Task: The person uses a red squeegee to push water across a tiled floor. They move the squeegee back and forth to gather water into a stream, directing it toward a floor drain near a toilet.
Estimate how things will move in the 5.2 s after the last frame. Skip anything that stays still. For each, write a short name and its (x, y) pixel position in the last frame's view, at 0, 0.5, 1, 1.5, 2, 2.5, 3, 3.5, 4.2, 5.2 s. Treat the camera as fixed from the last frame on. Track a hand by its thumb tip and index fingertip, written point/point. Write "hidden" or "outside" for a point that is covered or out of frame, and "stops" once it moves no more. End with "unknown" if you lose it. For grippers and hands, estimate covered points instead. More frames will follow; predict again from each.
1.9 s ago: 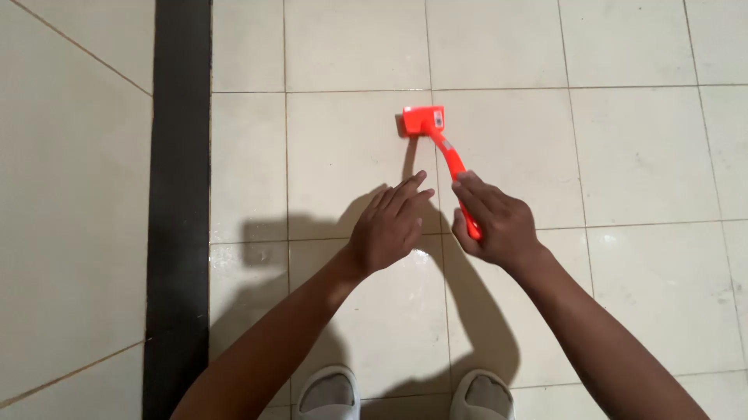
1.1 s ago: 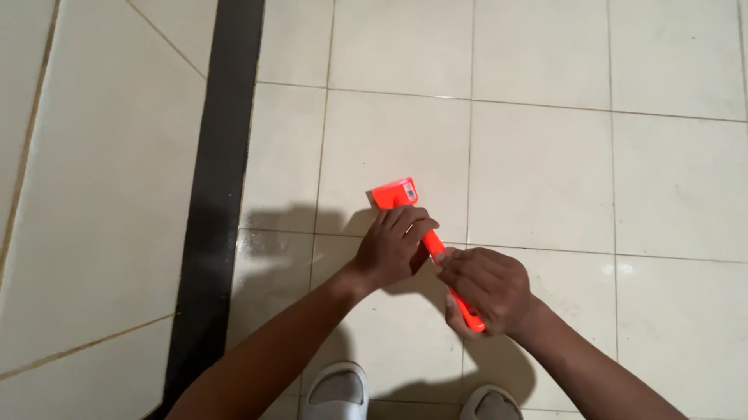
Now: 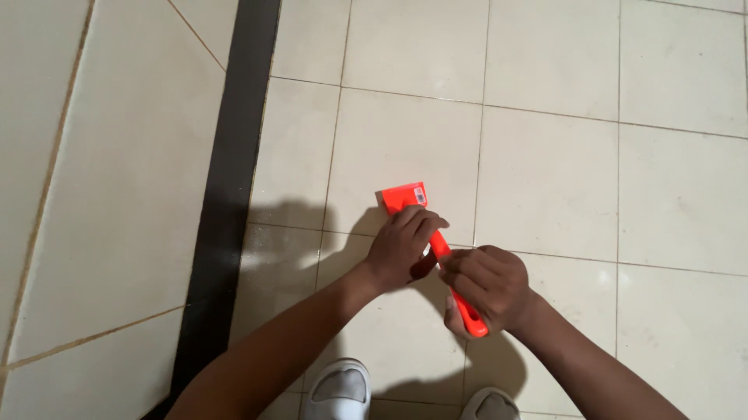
red long-handled squeegee: (438, 245) (455, 248) (472, 259) (492, 221) (445, 206) (404, 221) (423, 230) (445, 234) (450, 255) (458, 246)
left hand: (430, 257)/(444, 224) (443, 262)/(462, 226) (459, 275)/(482, 239) (479, 241)/(497, 200) (437, 221)/(444, 188) (396, 222)/(402, 205) (414, 248)/(423, 212) (435, 258)/(452, 211) (429, 273)/(460, 231) (447, 262)/(468, 222)
right hand: (454, 293)/(445, 275) (455, 294)/(458, 279) (463, 305)/(473, 293) (486, 263)/(492, 251) (457, 249)/(452, 234) (429, 274)/(419, 257) (430, 290)/(422, 268) (435, 299)/(438, 272) (435, 315)/(429, 286) (436, 304)/(440, 264)

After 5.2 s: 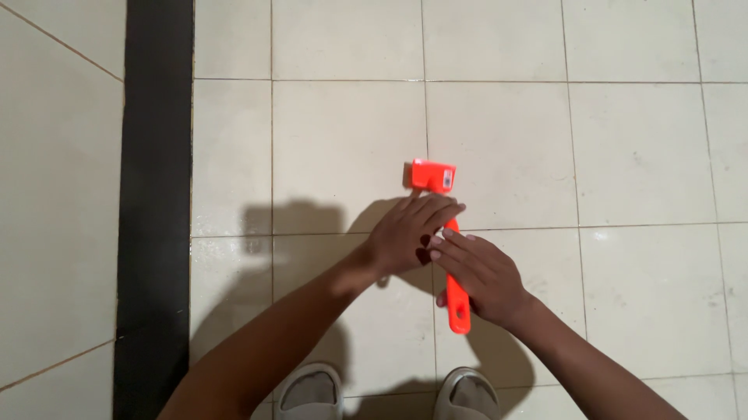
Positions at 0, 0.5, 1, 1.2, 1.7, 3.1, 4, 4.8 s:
red long-handled squeegee: (451, 230) (462, 199) (442, 208) (429, 220) (419, 235) (499, 185) (481, 189) (460, 211)
left hand: (441, 246)/(460, 205) (451, 215)/(473, 176) (431, 228)/(449, 189) (413, 238)/(432, 198) (415, 252)/(423, 214) (480, 208)/(508, 162) (461, 217)/(480, 191) (445, 233)/(469, 192)
right hand: (431, 292)/(433, 252) (438, 256)/(446, 218) (424, 272)/(424, 236) (418, 283)/(411, 245) (411, 297)/(407, 258) (484, 234)/(484, 213) (474, 249)/(462, 235) (466, 270)/(447, 254)

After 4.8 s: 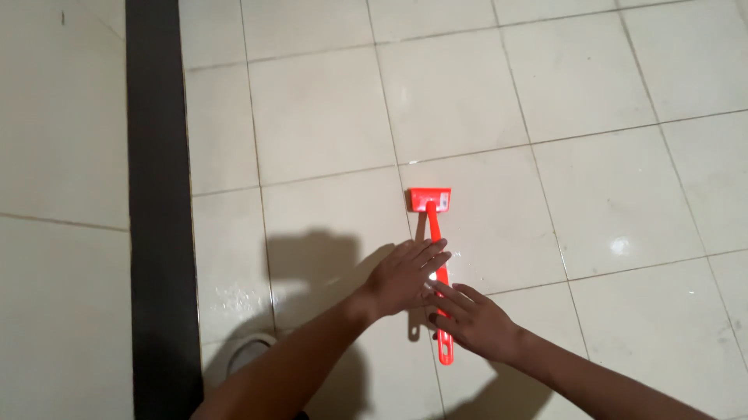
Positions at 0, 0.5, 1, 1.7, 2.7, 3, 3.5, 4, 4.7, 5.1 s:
red long-handled squeegee: (441, 268) (428, 256) (449, 236) (466, 252) (452, 215) (464, 220) (472, 225) (492, 222) (526, 202) (505, 216)
left hand: (430, 291)/(446, 250) (409, 277)/(434, 228) (428, 274)/(448, 227) (444, 265)/(463, 223) (429, 251)/(443, 214) (428, 248)/(448, 213) (439, 245)/(458, 209) (452, 245)/(476, 208) (467, 247)/(490, 209) (466, 242)/(491, 203)
right hand: (454, 326)/(432, 312) (414, 334)/(405, 299) (440, 303)/(423, 278) (458, 305)/(442, 289) (454, 277)/(455, 272) (466, 277)/(459, 273) (466, 281)/(452, 265) (482, 279)/(468, 254) (510, 262)/(501, 238) (490, 274)/(483, 254)

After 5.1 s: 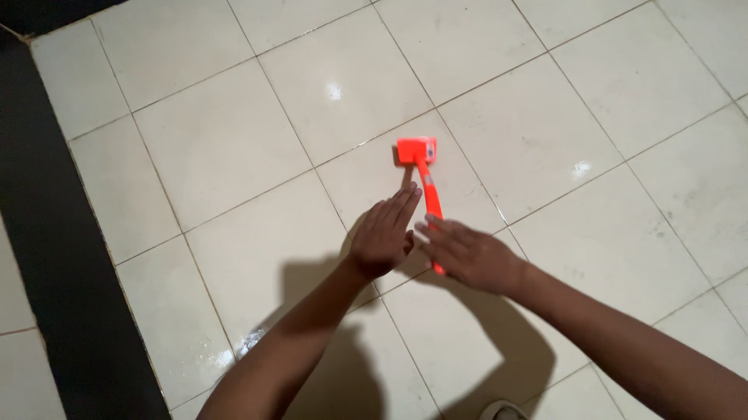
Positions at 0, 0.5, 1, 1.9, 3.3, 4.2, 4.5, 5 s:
red long-handled squeegee: (431, 198) (391, 211) (341, 204) (418, 212) (399, 202) (381, 237) (405, 251) (450, 214)
left hand: (407, 235)/(415, 191) (378, 234)/(382, 191) (334, 241)/(327, 195) (395, 245)/(407, 200) (391, 230)/(400, 181) (381, 250)/(386, 212) (396, 261)/(412, 227) (430, 227)/(446, 185)
right hand: (437, 258)/(422, 242) (404, 273)/(388, 258) (363, 272)/(339, 253) (433, 274)/(411, 254) (422, 261)/(394, 243) (388, 297)/(372, 287) (399, 311)/(386, 293) (457, 279)/(441, 250)

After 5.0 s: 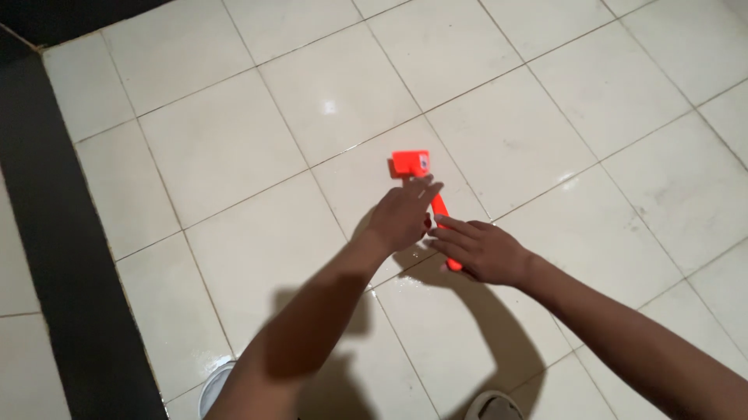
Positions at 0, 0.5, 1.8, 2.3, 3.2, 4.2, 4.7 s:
red long-handled squeegee: (438, 205) (447, 175) (406, 231) (401, 253) (378, 247) (431, 275) (462, 267)
left hand: (419, 220)/(433, 180) (430, 201)/(449, 156) (406, 263)/(412, 223) (389, 273)/(404, 232) (369, 267)/(375, 227) (412, 277)/(434, 250) (438, 266)/(464, 250)
right hand: (446, 266)/(431, 239) (455, 246)/(435, 219) (420, 308)/(419, 294) (412, 315)/(384, 294) (406, 302)/(380, 286) (423, 341)/(418, 319) (447, 333)/(443, 309)

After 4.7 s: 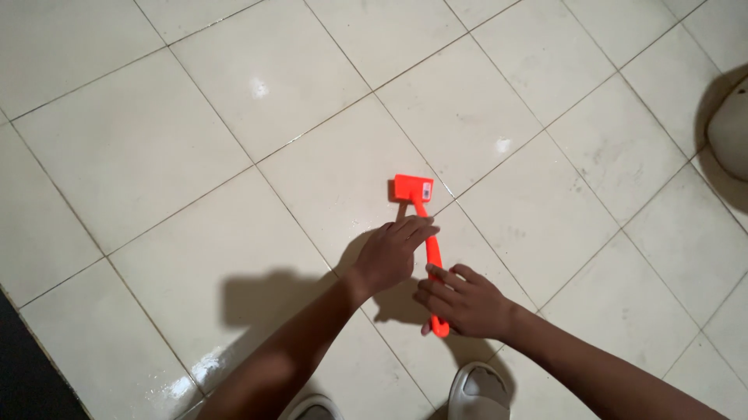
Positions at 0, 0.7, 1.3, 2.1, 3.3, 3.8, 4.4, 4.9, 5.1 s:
red long-handled squeegee: (432, 247) (404, 242) (346, 231) (398, 234) (517, 269) (495, 298) (510, 305) (517, 329) (523, 316)
left hand: (408, 248)/(433, 229) (381, 239)/(401, 221) (337, 256)/(341, 215) (379, 267)/(393, 216) (488, 275)/(520, 251) (472, 307)/(501, 282) (482, 303)/(515, 286) (499, 314)/(522, 305) (495, 326)/(539, 314)
right hand: (423, 316)/(418, 293) (407, 318)/(398, 288) (375, 299)/(355, 259) (407, 306)/(398, 265) (509, 334)/(515, 295) (485, 367)/(494, 328) (490, 373)/(502, 332) (498, 391)/(515, 354) (508, 386)/(519, 351)

